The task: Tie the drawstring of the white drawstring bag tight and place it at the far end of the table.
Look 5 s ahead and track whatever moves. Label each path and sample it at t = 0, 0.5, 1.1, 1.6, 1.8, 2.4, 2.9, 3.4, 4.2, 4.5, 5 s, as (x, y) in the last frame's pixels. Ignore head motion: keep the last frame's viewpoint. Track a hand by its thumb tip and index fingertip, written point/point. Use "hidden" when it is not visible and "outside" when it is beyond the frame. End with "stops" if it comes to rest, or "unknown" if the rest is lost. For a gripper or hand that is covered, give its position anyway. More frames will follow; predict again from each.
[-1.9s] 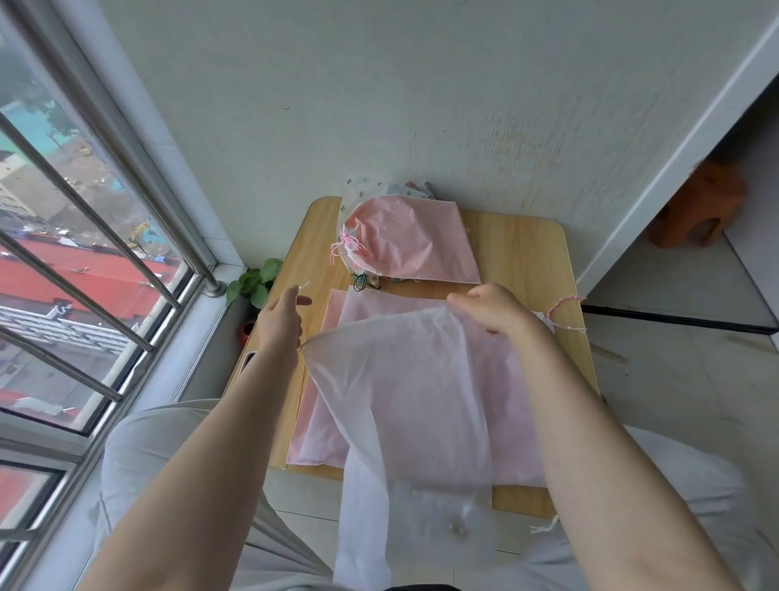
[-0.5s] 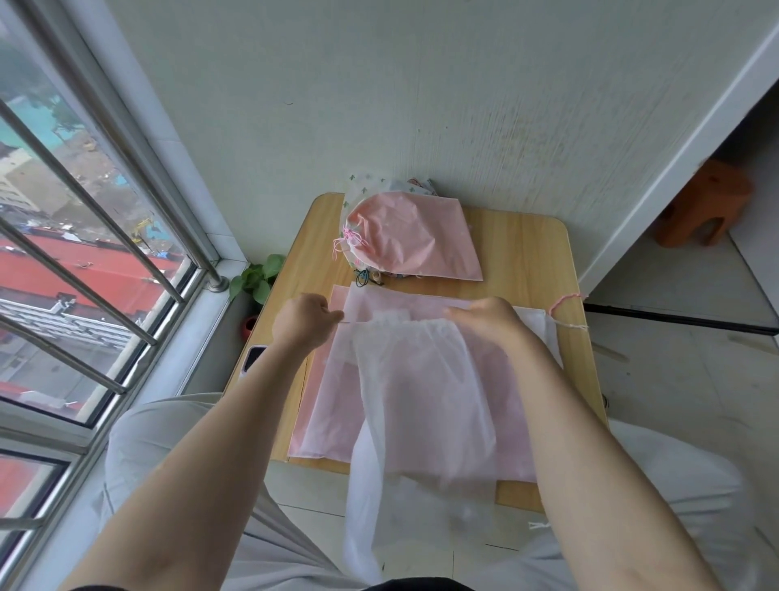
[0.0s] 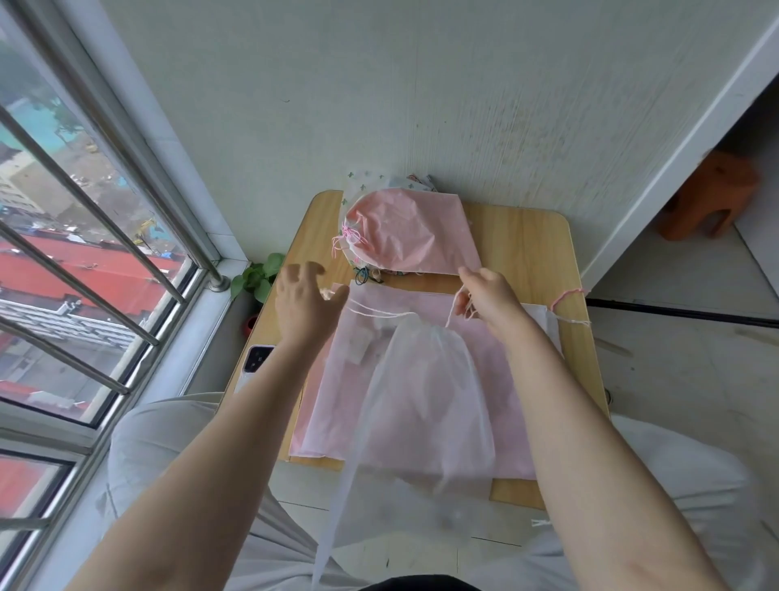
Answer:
white translucent drawstring bag: (416, 433) (411, 428) (399, 433) (393, 428) (396, 428) (405, 435) (400, 428) stops
left hand: (344, 284)/(324, 277) (414, 290)/(416, 306) (381, 285)/(395, 304) (365, 268)/(372, 284) (376, 273)/(382, 298) (435, 300)/(437, 329) (398, 283)/(407, 295) (399, 281)/(411, 289) (398, 278)/(408, 289) (402, 279)/(406, 289) (393, 269)/(405, 295)
right hand: (462, 270)/(459, 293) (440, 254)/(437, 270) (395, 298)/(420, 327) (416, 290)/(410, 298) (421, 284)/(422, 291) (391, 256)/(388, 278) (411, 298)/(413, 314) (414, 358)/(413, 366) (400, 310)/(402, 294) (390, 306)/(389, 308) (395, 305)/(394, 313)

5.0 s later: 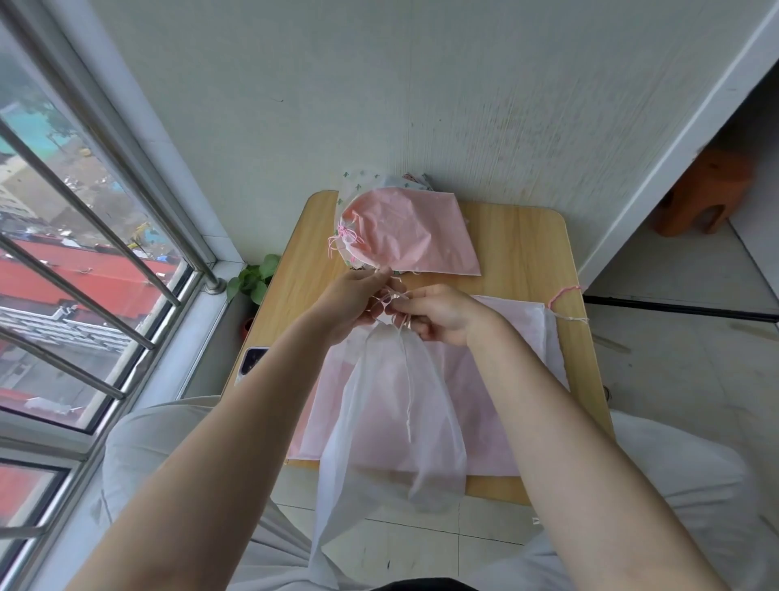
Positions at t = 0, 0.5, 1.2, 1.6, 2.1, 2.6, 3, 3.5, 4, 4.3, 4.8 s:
white translucent drawstring bag: (394, 429) (392, 422) (380, 423) (377, 429) (375, 432) (376, 428) (370, 430) (373, 429) (375, 425) stops
left hand: (390, 268)/(402, 294) (380, 267)/(395, 293) (366, 269)/(351, 293) (341, 273)/(341, 278) (385, 302)/(383, 316) (389, 294)/(377, 316) (400, 297)/(406, 303) (393, 297)/(403, 312) (375, 301)/(384, 314) (379, 301)/(381, 297) (394, 300)/(389, 309)
right hand: (392, 305)/(391, 312) (417, 282)/(427, 297) (401, 306)/(428, 322) (395, 333)/(404, 327) (381, 331)/(396, 328) (388, 329)/(412, 328) (389, 329)/(403, 329) (396, 232)/(396, 196) (416, 295)/(414, 297) (407, 300)/(410, 290) (395, 304)/(407, 295)

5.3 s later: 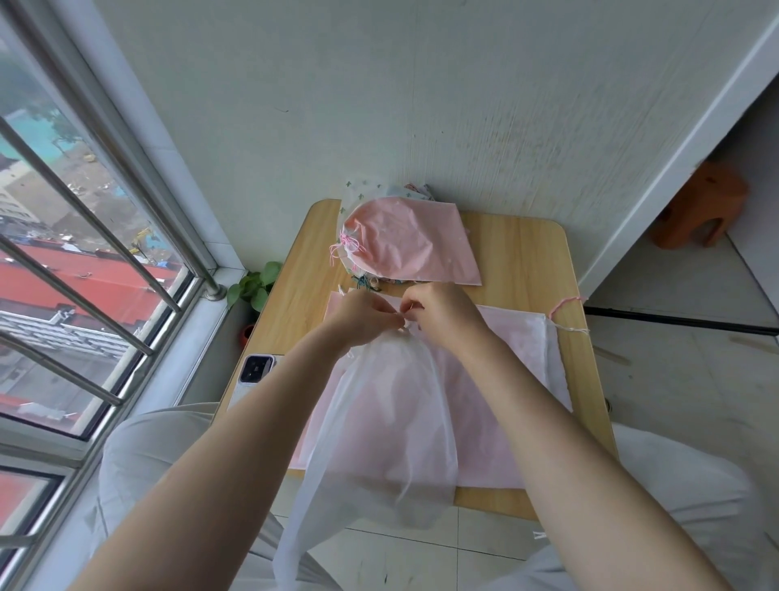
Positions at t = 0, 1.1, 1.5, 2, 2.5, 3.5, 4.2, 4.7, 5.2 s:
white translucent drawstring bag: (382, 439) (376, 437) (380, 433) (376, 438) (423, 306) (418, 207) stops
white drawstring bag with small packets inside: (446, 395) (446, 395) (446, 395) (446, 395) (446, 395) (431, 382) (441, 388) (436, 385) (404, 386)
left hand: (402, 318)/(399, 323) (386, 311)/(386, 317) (366, 311)/(345, 323) (412, 321)/(404, 298) (368, 210)/(350, 222) (365, 310)/(365, 297) (389, 304)/(389, 310) (372, 257)/(382, 288) (367, 261)/(375, 294)
right hand: (409, 310)/(403, 310) (408, 320)/(408, 316) (440, 307)/(443, 313) (405, 278)/(406, 281) (458, 194)/(471, 180) (459, 315)/(452, 312) (501, 311)/(500, 308) (405, 283)/(389, 281) (380, 306)/(367, 299)

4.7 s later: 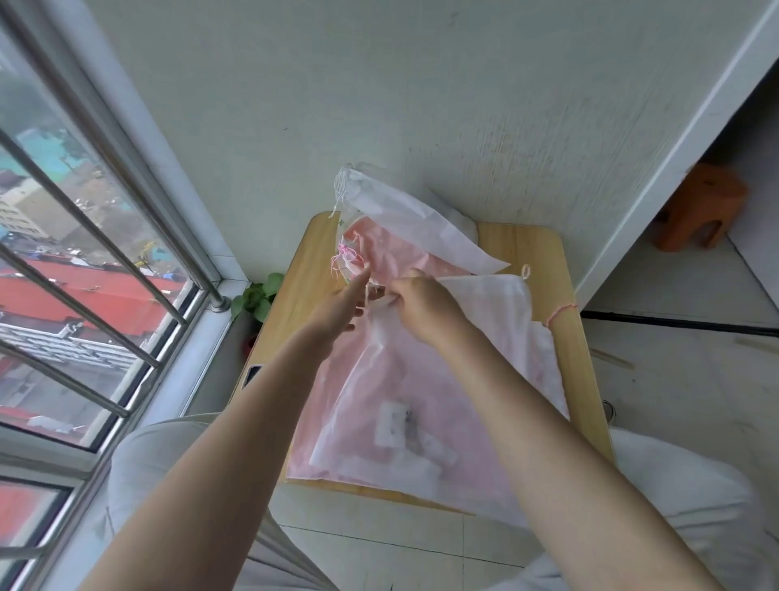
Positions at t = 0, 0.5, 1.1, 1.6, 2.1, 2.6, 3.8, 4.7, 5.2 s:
white drawstring bag with small packets inside: (426, 392) (394, 394) (417, 407) (430, 409) (428, 420) (413, 426) (418, 433) (413, 420) (413, 407)
left hand: (368, 269)/(379, 298) (363, 272)/(372, 305) (346, 323)/(341, 347) (329, 319)/(328, 347) (320, 320)/(311, 341) (327, 305)/(316, 323) (291, 339)/(280, 350) (378, 338)/(382, 341) (359, 319)/(362, 320)
right hand: (401, 293)/(386, 291) (377, 316)/(365, 309) (455, 312)/(468, 318) (500, 255)/(504, 276) (472, 312)/(471, 320) (445, 351)/(464, 365) (520, 328)/(522, 333) (428, 337)/(419, 343) (438, 328)/(434, 327)

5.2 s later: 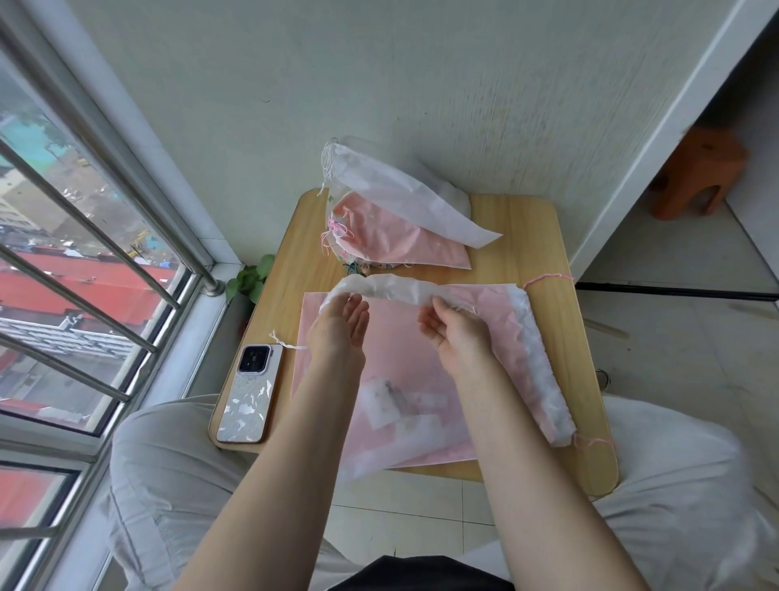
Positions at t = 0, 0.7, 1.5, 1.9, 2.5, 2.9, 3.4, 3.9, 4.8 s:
white drawstring bag with small packets inside: (402, 375) (411, 370) (406, 412) (407, 405) (403, 404) (402, 398) (402, 400) (401, 408) (400, 411)
left hand: (351, 294)/(354, 296) (391, 280)/(391, 282) (414, 301)/(413, 319) (385, 290)/(387, 305) (388, 307)/(388, 302) (383, 289)/(389, 281) (384, 285)/(380, 287) (378, 290)/(374, 291) (373, 282)/(371, 288)
right hand: (431, 302)/(427, 300) (395, 290)/(394, 303) (376, 241)/(369, 257) (397, 285)/(409, 307) (393, 309)/(401, 324) (387, 297)/(386, 297) (372, 306)/(373, 300) (373, 305)/(393, 306) (392, 288)/(395, 294)

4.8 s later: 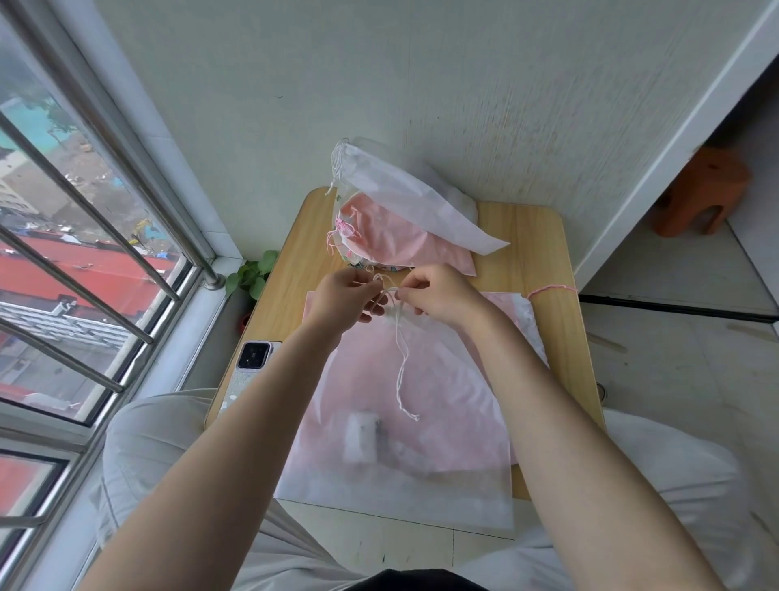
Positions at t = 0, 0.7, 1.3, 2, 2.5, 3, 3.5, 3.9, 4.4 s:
right hand: (398, 291)/(400, 297) (400, 282)/(396, 293) (383, 316)/(383, 333) (385, 348)/(394, 363) (403, 312)/(392, 304) (380, 315)/(390, 315) (383, 295)/(404, 302) (394, 283)/(394, 273) (398, 310)/(394, 307)

